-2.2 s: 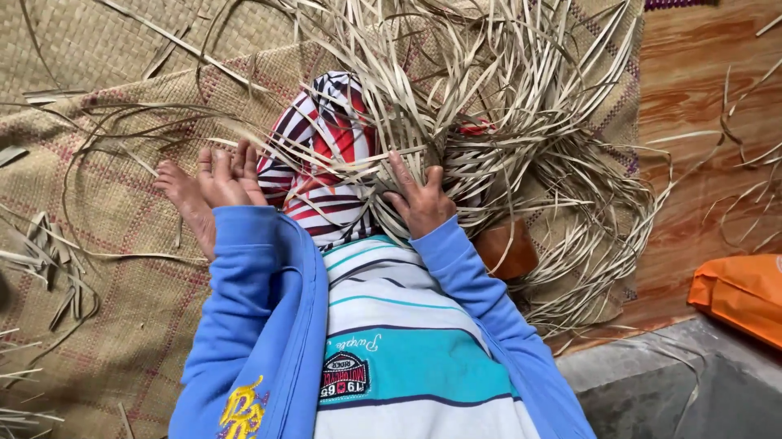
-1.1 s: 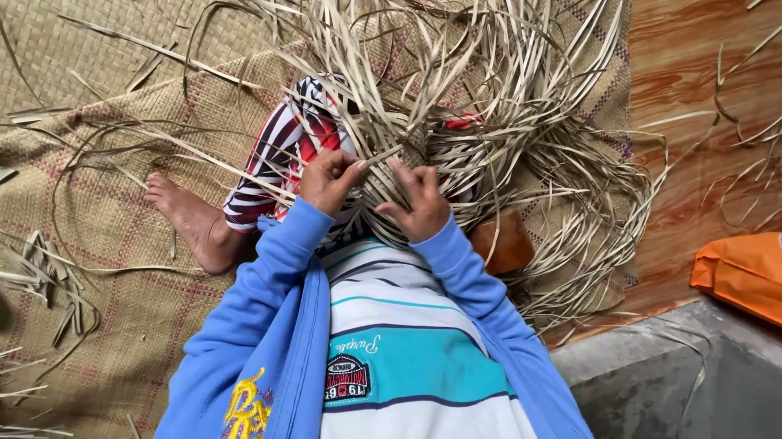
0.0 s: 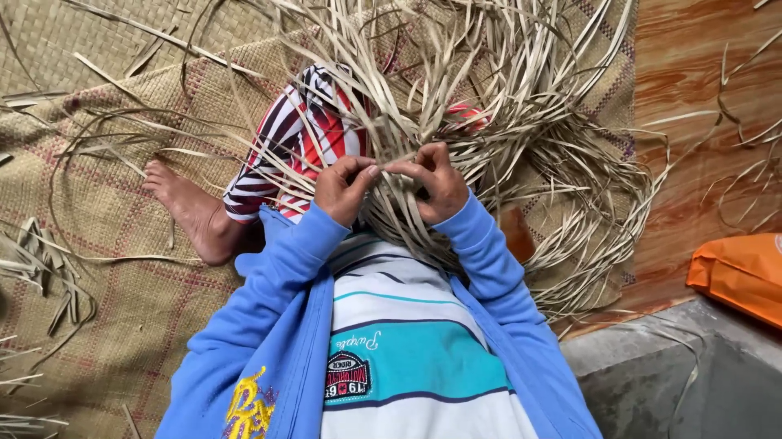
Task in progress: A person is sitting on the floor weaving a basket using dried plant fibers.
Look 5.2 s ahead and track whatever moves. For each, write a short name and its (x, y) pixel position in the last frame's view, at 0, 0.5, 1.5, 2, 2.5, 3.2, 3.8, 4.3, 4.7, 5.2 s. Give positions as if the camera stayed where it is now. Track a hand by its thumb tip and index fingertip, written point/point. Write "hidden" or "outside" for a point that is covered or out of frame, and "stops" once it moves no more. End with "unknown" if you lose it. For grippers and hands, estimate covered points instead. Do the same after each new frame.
partly woven straw basket with long loose strands: (393, 171) (412, 176) (393, 174) (388, 167) (389, 165) (392, 162) (393, 156) (395, 159) stops
left hand: (378, 172)/(378, 169) (383, 173)/(382, 169) (371, 169)/(373, 163) (372, 164)/(371, 157) (385, 170)/(383, 161) (384, 169)/(384, 155) (385, 160)/(382, 141) (385, 160)/(387, 138) stops
right hand: (408, 186)/(389, 166) (465, 186)/(472, 155) (387, 173)/(385, 169) (381, 171)/(382, 165) (387, 157)/(391, 146) (391, 158)/(395, 150) (405, 162)/(401, 163) (403, 175)/(403, 169) (401, 147)/(404, 142) (408, 160)/(403, 149)

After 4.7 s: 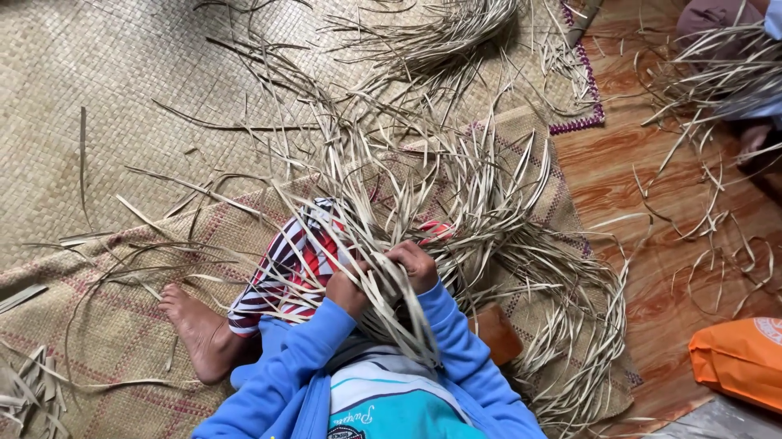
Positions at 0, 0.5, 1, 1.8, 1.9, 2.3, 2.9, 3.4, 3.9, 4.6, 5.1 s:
partly woven straw basket with long loose strands: (381, 271) (381, 272) (383, 275) (382, 282) (385, 282) (380, 274) (386, 272) (381, 271) (363, 267) (381, 274) (382, 273)
left hand: (376, 275)/(376, 259) (373, 270)/(374, 256) (371, 276)/(373, 267) (370, 276)/(372, 269) (371, 275)/(373, 268) (375, 275)/(375, 269) (371, 268)/(368, 271) (380, 264)/(380, 260) (157, 164)/(170, 165) (292, 212)/(308, 238) (393, 257)/(381, 260)
right hand: (381, 259)/(384, 256) (388, 269)/(384, 262) (392, 278)/(389, 272) (393, 274)/(399, 274) (393, 282)/(401, 275) (368, 289)/(380, 277) (492, 243)/(505, 239) (371, 314)/(377, 303) (403, 319)/(390, 317) (482, 347)/(474, 314) (371, 309)/(378, 297)

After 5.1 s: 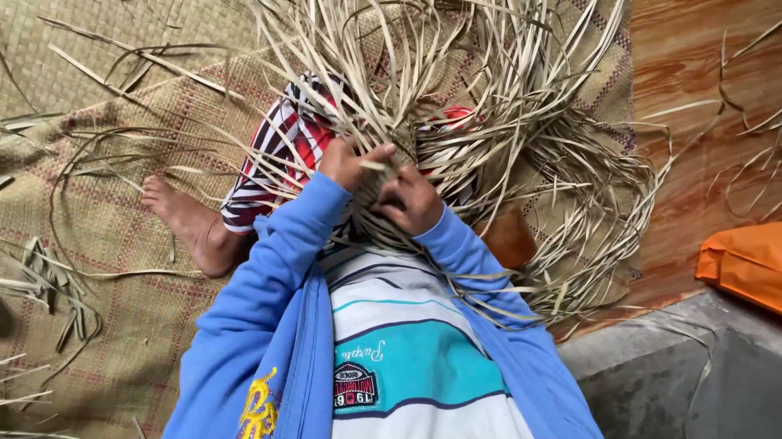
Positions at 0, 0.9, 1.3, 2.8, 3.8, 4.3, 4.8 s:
partly woven straw basket with long loose strands: (384, 168) (393, 170) (394, 181) (383, 176) (389, 177) stops
left hand: (397, 149)/(383, 149) (390, 171)/(380, 165) (409, 181)/(394, 163) (383, 178)/(378, 169) (404, 180)/(388, 182) (385, 165)/(382, 173) (393, 169)/(387, 171)
right hand: (370, 210)/(378, 197) (528, 297)/(524, 299) (385, 202)/(408, 190) (393, 177)/(394, 174) (390, 142)/(387, 145) (403, 190)/(400, 193) (410, 163)/(402, 160)

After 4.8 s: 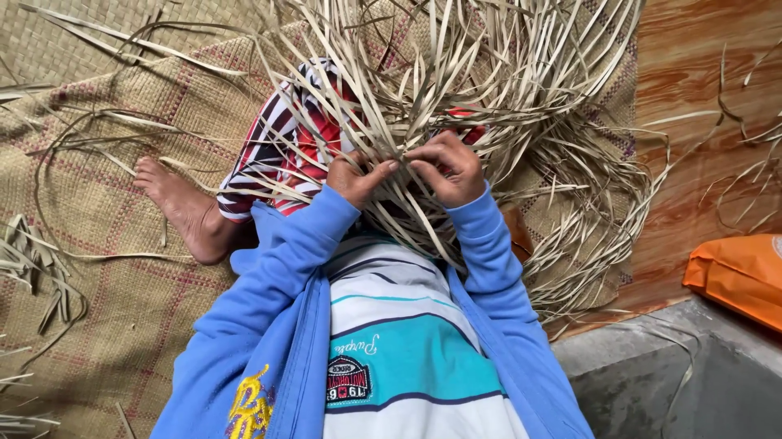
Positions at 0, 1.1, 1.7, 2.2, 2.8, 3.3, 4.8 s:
partly woven straw basket with long loose strands: (396, 168) (404, 134) (411, 140) (411, 144) (383, 127) (368, 136) (380, 153)
left hand: (397, 162)/(390, 164) (387, 111)/(375, 97) (387, 175)/(379, 166) (364, 60)/(356, 65) (404, 195)/(363, 95) (347, 117)/(337, 96) (357, 131)/(349, 117)
right hand: (415, 157)/(408, 154) (416, 180)/(441, 118) (401, 153)/(451, 107) (411, 166)/(438, 116) (397, 174)/(412, 115) (367, 193)/(393, 143) (382, 163)/(387, 169)

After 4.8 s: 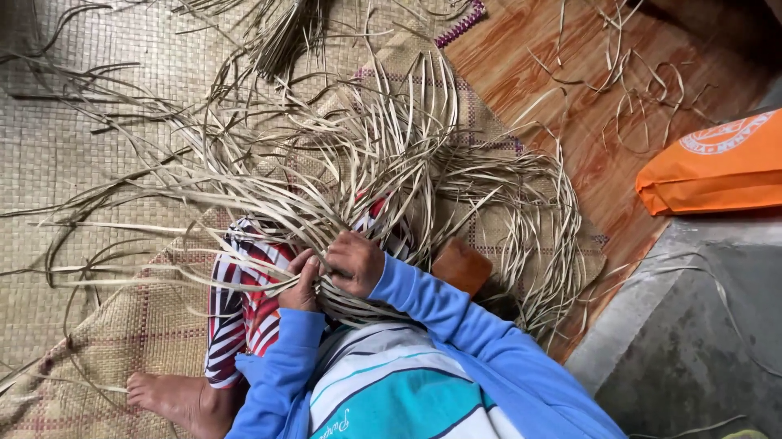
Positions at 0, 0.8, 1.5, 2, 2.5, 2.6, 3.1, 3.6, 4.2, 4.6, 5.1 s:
left hand: (312, 257)/(305, 251) (331, 267)/(321, 263) (319, 254)/(311, 251) (331, 279)/(327, 262) (323, 270)/(311, 263) (323, 272)/(311, 265) (322, 260)/(318, 258) (315, 260)/(307, 256) (316, 267)/(305, 273) (327, 267)/(317, 259) (343, 276)/(331, 279)
right hand: (327, 270)/(331, 272) (300, 274)/(298, 267) (332, 268)/(332, 265) (310, 289)/(314, 281) (302, 271)/(309, 266) (300, 273)/(312, 269) (312, 250)/(323, 251) (323, 269)/(335, 268) (317, 272)/(335, 270) (312, 257)/(317, 252) (311, 268)/(315, 262)

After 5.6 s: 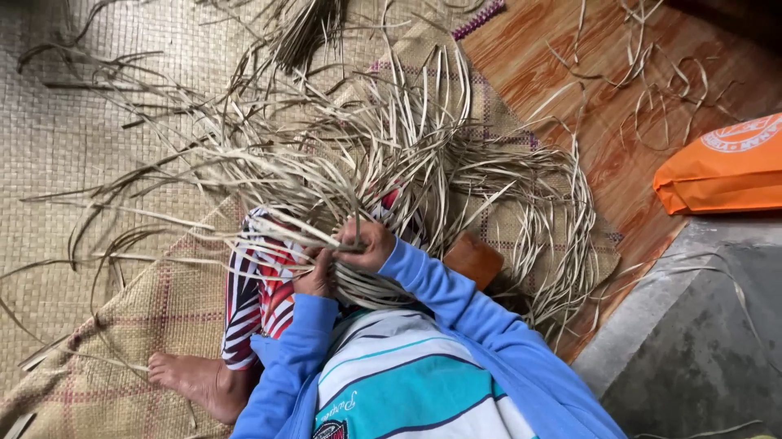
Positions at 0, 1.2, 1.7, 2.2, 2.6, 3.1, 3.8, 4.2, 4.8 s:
left hand: (328, 251)/(320, 249) (339, 258)/(338, 268) (342, 253)/(335, 256) (338, 253)/(329, 253) (332, 254)/(330, 261) (325, 263)/(322, 262) (331, 256)/(326, 254) (325, 253)/(329, 262) (342, 258)/(339, 258)
right hand: (333, 254)/(347, 253) (320, 258)/(328, 250) (328, 243)/(337, 236) (341, 257)/(347, 253) (337, 265)/(343, 261) (325, 272)/(327, 260) (317, 253)/(321, 245) stops

